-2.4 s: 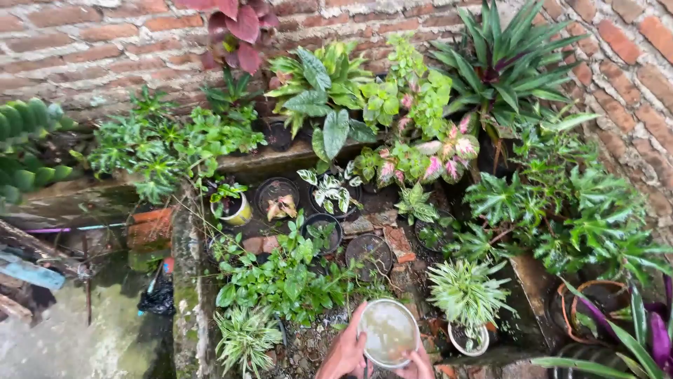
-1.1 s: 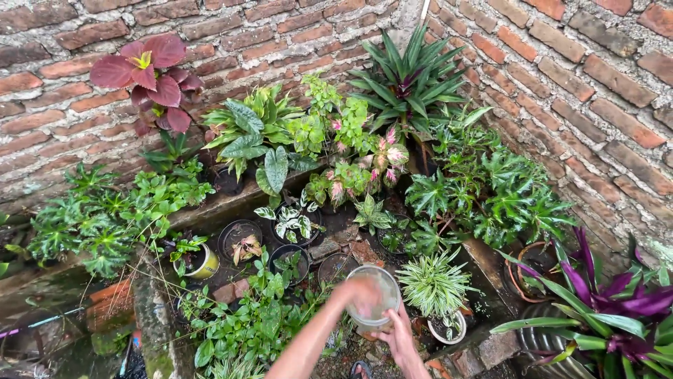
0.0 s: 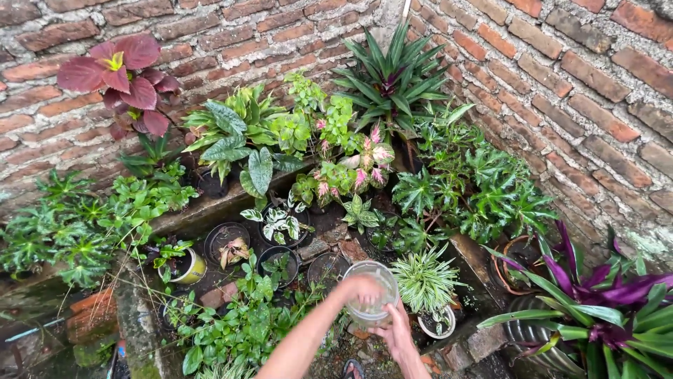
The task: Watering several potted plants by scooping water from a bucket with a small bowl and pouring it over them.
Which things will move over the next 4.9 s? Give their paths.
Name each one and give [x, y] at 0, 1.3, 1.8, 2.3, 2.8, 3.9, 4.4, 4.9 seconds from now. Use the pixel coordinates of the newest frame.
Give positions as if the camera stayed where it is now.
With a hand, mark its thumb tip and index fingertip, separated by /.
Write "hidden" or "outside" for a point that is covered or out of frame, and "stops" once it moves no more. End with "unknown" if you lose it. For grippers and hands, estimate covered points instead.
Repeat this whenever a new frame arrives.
left hand: [381, 293]/[380, 301] [360, 247]/[367, 251] [359, 265]/[360, 269] [373, 305]/[369, 308] [345, 211]/[344, 211] [376, 289]/[370, 294] [349, 232]/[357, 229] [376, 301]/[370, 298]
right hand: [382, 305]/[389, 290] [383, 306]/[395, 288] [381, 313]/[391, 294] [383, 307]/[380, 306] [381, 306]/[392, 287] stops

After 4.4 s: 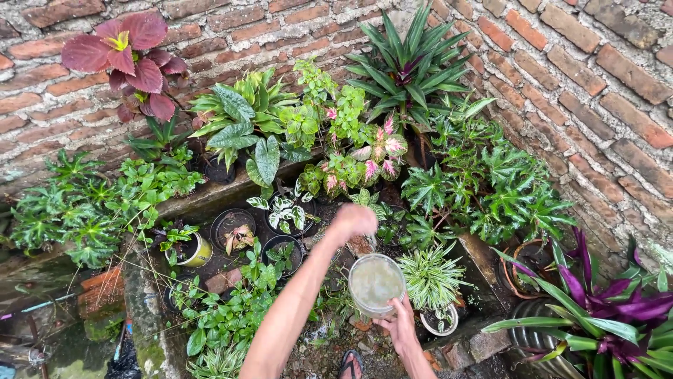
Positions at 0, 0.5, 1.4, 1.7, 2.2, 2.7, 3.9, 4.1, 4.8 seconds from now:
small clear plastic bowl: [376, 284] [373, 283] [371, 280] [372, 279] [369, 276] [378, 282] [399, 285] stops
left hand: [357, 229]/[365, 227] [380, 299]/[375, 296] [372, 281]/[371, 276] [385, 285]/[383, 288] [361, 215]/[359, 226] [388, 288]/[386, 291] [406, 168]/[401, 157] [401, 256]/[400, 261] [388, 178]/[388, 172]
right hand: [386, 302]/[400, 285] [385, 299]/[400, 283] [385, 293]/[396, 277] [383, 292]/[393, 276] [379, 295]/[395, 272] [389, 298]/[402, 281] [406, 306]/[423, 287] [407, 304]/[420, 287] [405, 304]/[417, 286]

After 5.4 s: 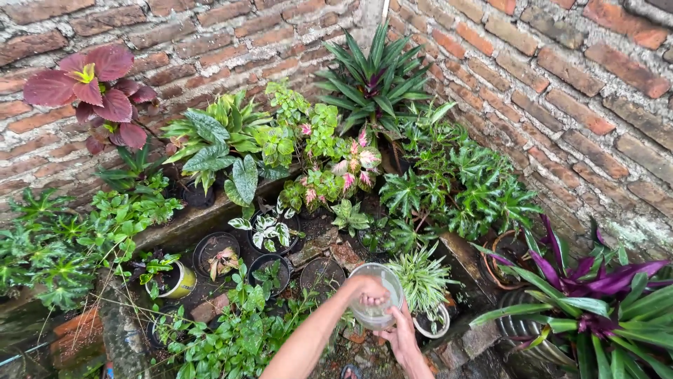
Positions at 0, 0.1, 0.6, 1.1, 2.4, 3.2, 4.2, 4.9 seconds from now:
small clear plastic bowl: [374, 295] [373, 296] [371, 288] [366, 285] [388, 308] [386, 308] [397, 316] [374, 303]
left hand: [382, 297]/[379, 302] [373, 266]/[380, 270] [372, 283]/[370, 286] [372, 224]/[361, 224] [382, 289]/[388, 291] [368, 247]/[376, 250] [399, 300]/[397, 307] [364, 240]/[369, 239]
right hand: [387, 306]/[398, 292] [384, 310]/[396, 292] [383, 303]/[395, 286] [377, 302]/[391, 281] [397, 328]/[412, 309] [396, 326]/[411, 306] [406, 334]/[423, 318] [385, 322]/[400, 301]

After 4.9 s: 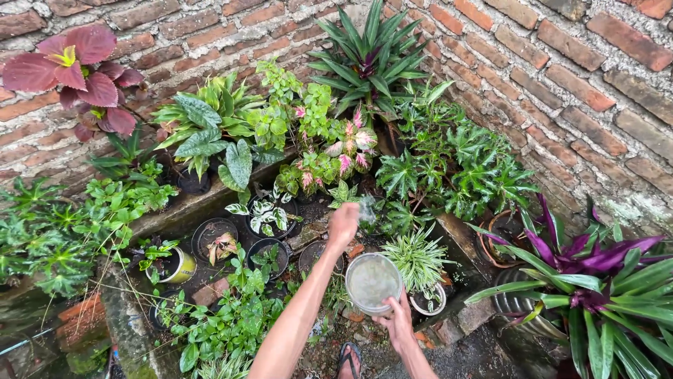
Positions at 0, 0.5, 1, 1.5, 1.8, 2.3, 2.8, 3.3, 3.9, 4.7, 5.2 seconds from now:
small clear plastic bowl: [373, 283] [374, 286] [373, 278] [372, 277] [372, 273] [361, 272] [359, 265] [350, 274] [351, 270] [342, 265] [336, 278]
left hand: [362, 221]/[367, 220] [377, 303]/[372, 305] [360, 192]/[366, 191] [381, 293]/[377, 295] [356, 171]/[352, 168] [366, 288]/[361, 293] [310, 132]/[313, 125] [359, 280]/[353, 287] [342, 249]/[347, 242] [291, 145]/[290, 133] [348, 289]/[345, 293]
right hand: [384, 301]/[399, 281] [384, 303]/[406, 284] [386, 295]/[402, 276] [383, 294]/[401, 277] [384, 286]/[398, 269] [371, 290]/[390, 269] [367, 283]/[386, 261] [361, 287]/[381, 266] [362, 284]/[377, 261] [354, 279]/[368, 257] [349, 289]/[364, 267]

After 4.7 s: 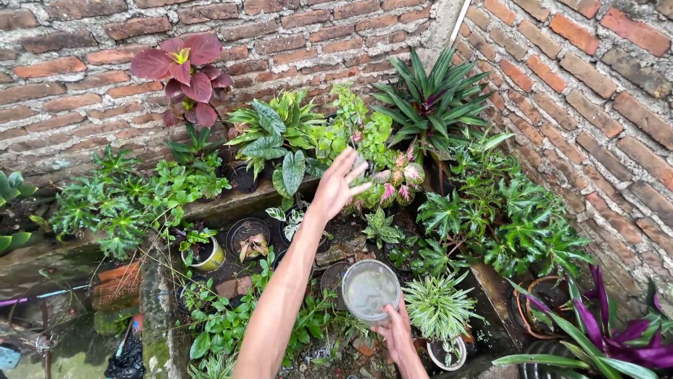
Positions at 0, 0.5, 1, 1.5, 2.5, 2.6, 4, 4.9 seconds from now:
small clear plastic bowl: [371, 292] [362, 303] [364, 297] [361, 313] [351, 309] stops
left hand: [356, 165]/[354, 155] [371, 318]/[368, 321] [345, 252]/[350, 259] [370, 317]/[369, 321] [345, 301]/[354, 302] [328, 261]/[334, 263] [355, 316]/[353, 320] [356, 313]/[356, 317]
right hand: [382, 309]/[398, 289] [375, 317]/[392, 299] [374, 314]/[392, 292] [374, 326]/[389, 307] [361, 324]/[378, 299] [361, 322]/[376, 295] [363, 325]/[381, 301] [365, 323]/[384, 300]

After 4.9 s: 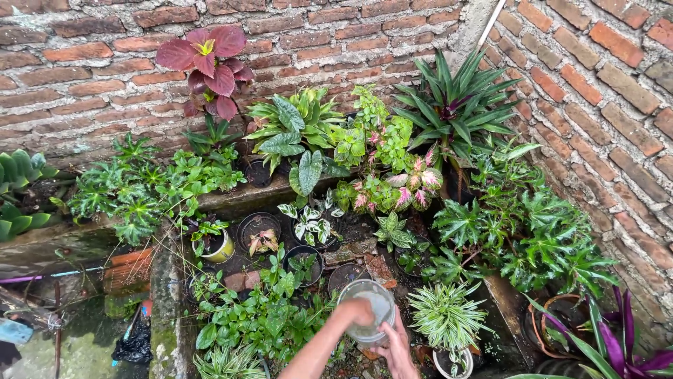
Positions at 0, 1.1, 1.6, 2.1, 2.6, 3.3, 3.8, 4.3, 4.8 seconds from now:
small clear plastic bowl: [366, 311] [355, 318] [370, 299] [376, 308] [379, 295] [367, 323] [371, 305] [366, 326] [364, 300]
left hand: [367, 316]/[366, 320] [359, 325]/[355, 326] [375, 199]/[376, 192] [375, 320]/[373, 321] [345, 211]/[349, 204] [375, 338]/[375, 339] [335, 260]/[342, 263] [377, 336]/[373, 340] [327, 256]/[323, 243]
right hand: [377, 327]/[396, 305] [370, 330]/[391, 305] [380, 317]/[397, 293] [387, 324]/[409, 305] [389, 311]/[402, 290] [379, 336]/[399, 316] [378, 319]/[400, 302] [376, 337]/[394, 318] [372, 315]/[387, 292]

